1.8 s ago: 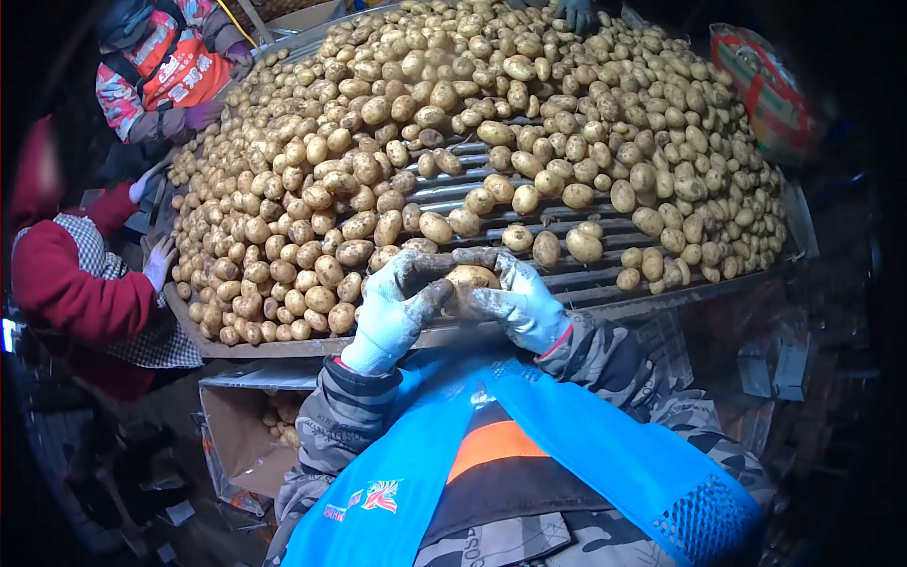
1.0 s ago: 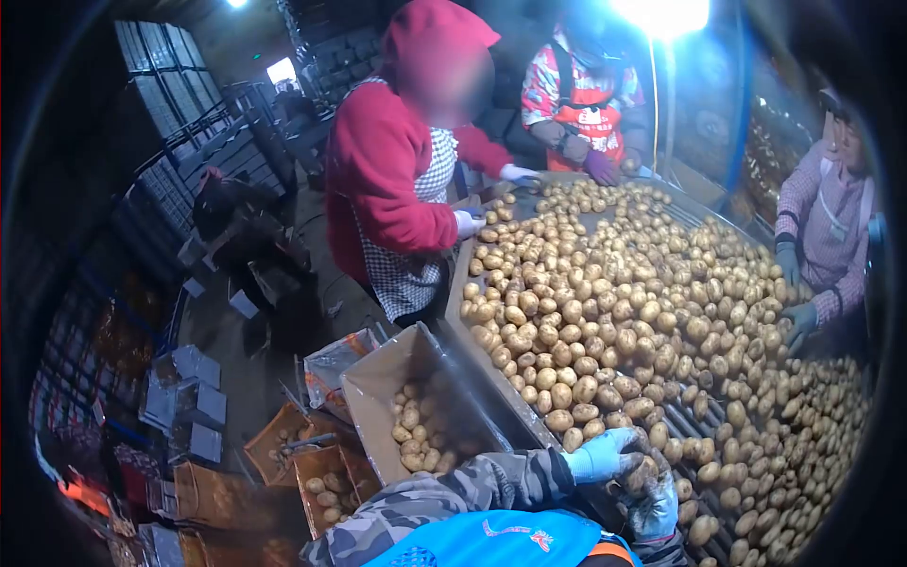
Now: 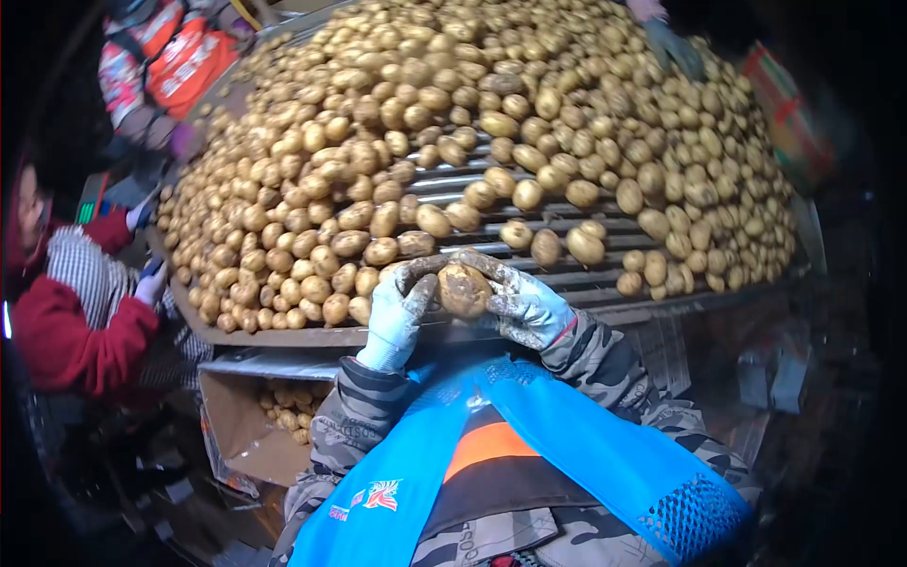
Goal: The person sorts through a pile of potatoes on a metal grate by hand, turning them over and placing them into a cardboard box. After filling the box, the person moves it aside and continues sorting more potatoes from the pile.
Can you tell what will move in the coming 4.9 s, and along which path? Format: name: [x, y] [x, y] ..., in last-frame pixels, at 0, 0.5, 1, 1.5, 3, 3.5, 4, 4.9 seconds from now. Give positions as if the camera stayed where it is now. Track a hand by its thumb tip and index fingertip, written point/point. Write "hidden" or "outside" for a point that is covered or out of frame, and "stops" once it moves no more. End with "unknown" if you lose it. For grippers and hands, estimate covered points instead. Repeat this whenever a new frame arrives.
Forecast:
large muddy potato: [463, 289] [537, 296] [569, 302] [634, 334] [478, 545] hidden hidden hidden
left hand: [435, 282]/[442, 266] [512, 280]/[522, 266] [542, 267]/[552, 260] [572, 278]/[577, 273] [465, 544]/[469, 539] [356, 514]/[337, 518] [376, 335]/[371, 319] [367, 285]/[364, 254]
right hand: [496, 302]/[465, 258] [550, 309]/[540, 268] [590, 286]/[577, 273] [649, 310]/[630, 311] [343, 351]/[336, 358] [353, 363]/[344, 364] [528, 258]/[523, 247] [461, 136]/[455, 128]

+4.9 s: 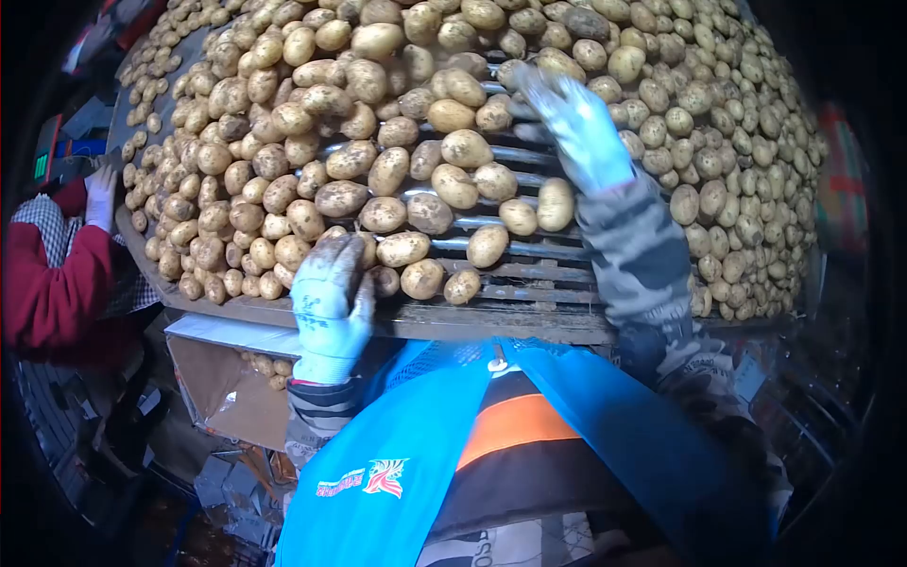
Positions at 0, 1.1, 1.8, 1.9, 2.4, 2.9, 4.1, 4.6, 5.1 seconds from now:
oblong yellow potato: [402, 249] [408, 240] [520, 294] [529, 278] [513, 262] [411, 307] hidden hidden hidden
oval yellow potato: hidden [575, 205] [621, 197] [621, 197] [596, 182] hidden hidden hidden hidden
left hand: [365, 274]/[363, 237] [396, 266]/[369, 213] [539, 326]/[532, 259] [540, 312]/[527, 249] [521, 275]/[520, 216] [369, 279]/[406, 272] [267, 339]/[234, 321] [292, 143]/[282, 105] [252, 141]/[238, 95]
right hand: [537, 97]/[520, 71] [559, 207]/[565, 174] [536, 278]/[516, 257] [519, 292]/[516, 248] [595, 205]/[595, 167] [545, 207]/[544, 172] [439, 333]/[424, 286] [543, 248]/[562, 193] [511, 155]/[508, 89]

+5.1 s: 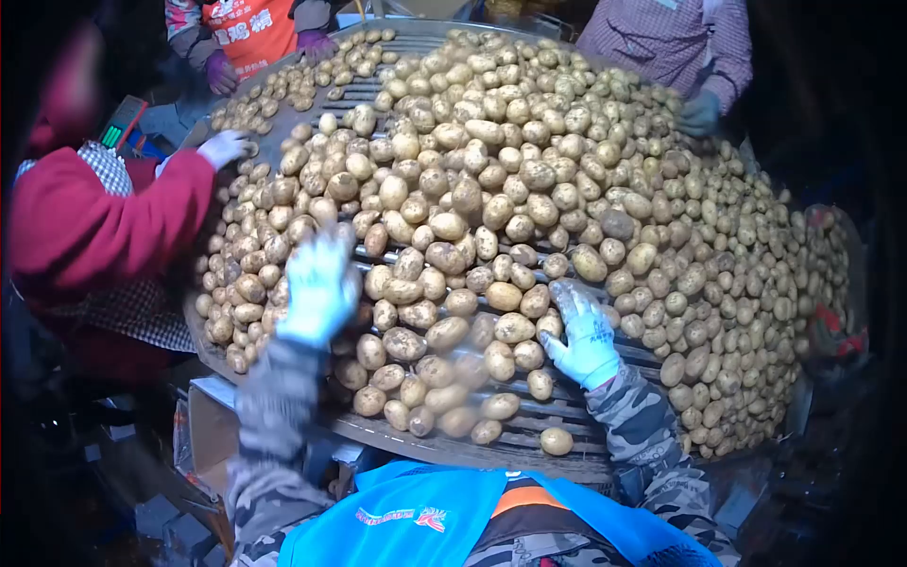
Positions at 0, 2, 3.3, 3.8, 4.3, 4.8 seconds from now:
left hand: [349, 273]/[348, 229] [365, 479]/[376, 437] [459, 446]/[457, 401] [284, 467]/[277, 450] [271, 464]/[275, 447] [380, 439]/[377, 409]
right hand: [545, 338]/[553, 288] [393, 501]/[374, 439] [455, 477]/[455, 423] [354, 346]/[331, 326] [356, 451]/[344, 411] [477, 333]/[499, 284]

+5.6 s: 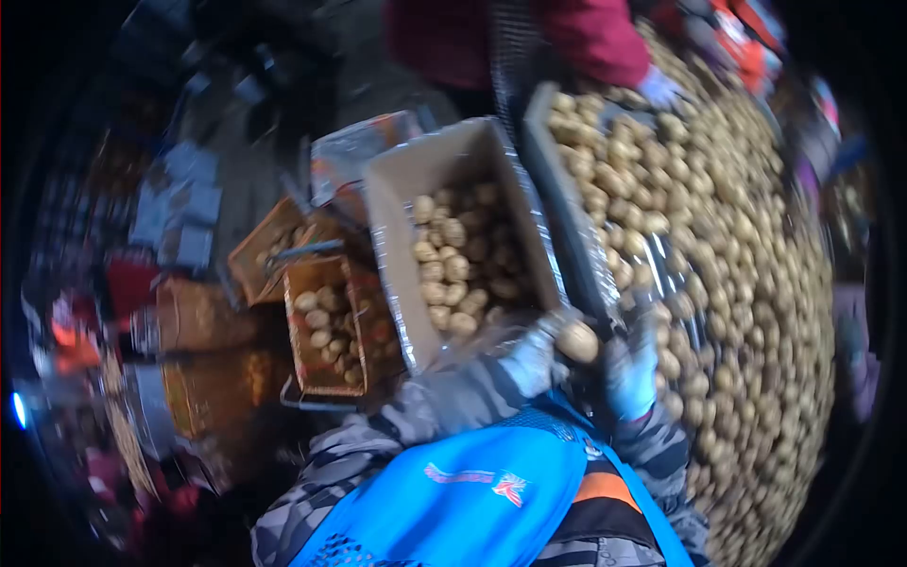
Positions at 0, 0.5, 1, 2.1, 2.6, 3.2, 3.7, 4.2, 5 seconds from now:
oblong dirt-speckled potato: [574, 339] [334, 341] hidden hidden hidden hidden hidden hidden hidden
left hand: [570, 312]/[588, 324] [312, 329]/[334, 321] [406, 326]/[395, 297] [657, 395]/[678, 378] [745, 368]/[768, 369] [773, 329]/[781, 321] [678, 384]/[707, 381] [718, 414]/[740, 409] [708, 410]/[708, 405]
right hand: [605, 333]/[622, 291] [601, 302]/[584, 287] [653, 345]/[656, 314] [660, 426]/[689, 407] [755, 398]/[783, 390] [748, 353]/[759, 339] [680, 447]/[700, 429] [724, 451]/[728, 447] [753, 393]/[769, 383]

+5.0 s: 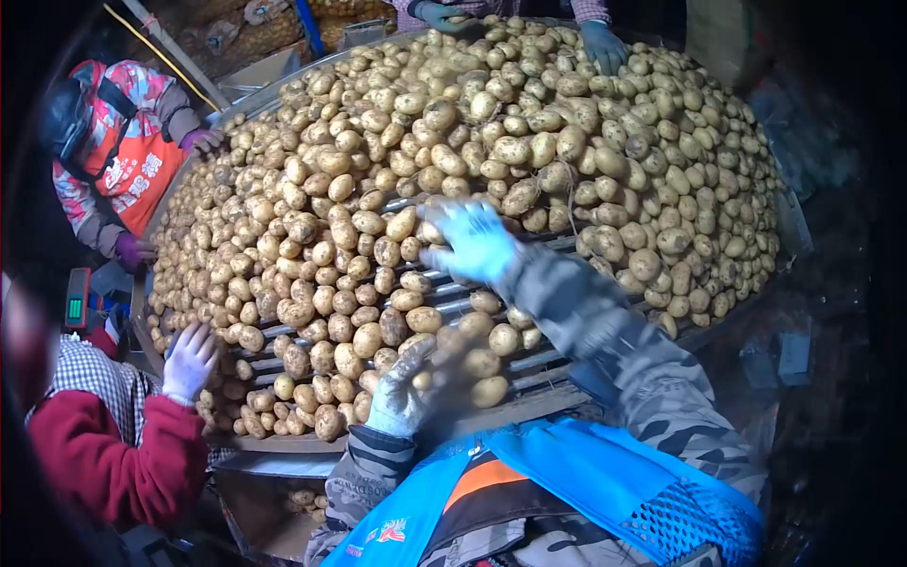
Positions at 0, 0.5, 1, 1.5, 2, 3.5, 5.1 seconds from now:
handful of small potatoes: [422, 380] [406, 392] [391, 403] [376, 413] [367, 423] [372, 430] [345, 445]
left hand: [418, 360]/[426, 339] [386, 388]/[384, 369] [385, 391]/[387, 377] [367, 405]/[365, 386] [341, 411]/[352, 387] [357, 408]/[370, 392] [348, 450]/[341, 415]
right hand: [423, 260]/[422, 216] [393, 229]/[396, 203] [395, 351]/[373, 330] [346, 224]/[349, 223] [356, 238]/[350, 228] [277, 283]/[292, 257] [361, 438]/[344, 398]

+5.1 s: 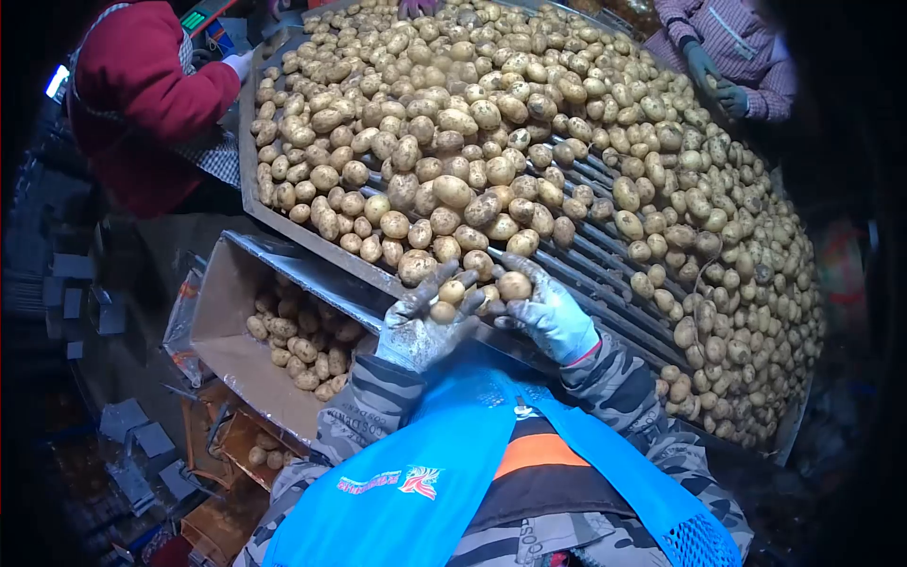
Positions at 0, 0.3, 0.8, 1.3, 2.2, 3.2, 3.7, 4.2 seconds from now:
handful of small potatoes: [448, 301] [420, 345] hidden hidden [287, 468] hidden hidden hidden
round yellow potato: [513, 288] [453, 316] [351, 415] [354, 560] hidden hidden hidden hidden
left hand: [454, 306]/[464, 271] [415, 320]/[433, 295] [349, 413]/[368, 400] [342, 559]/[346, 555] [267, 465]/[261, 453] [455, 360]/[468, 338] [489, 294]/[506, 265] [320, 223]/[323, 203]
right hand: [514, 300]/[500, 256] [445, 341]/[453, 291] [378, 414]/[344, 361] [388, 444]/[352, 432] [416, 385]/[388, 358] [591, 365]/[584, 349] [512, 268]/[493, 240] [455, 183]/[437, 163]

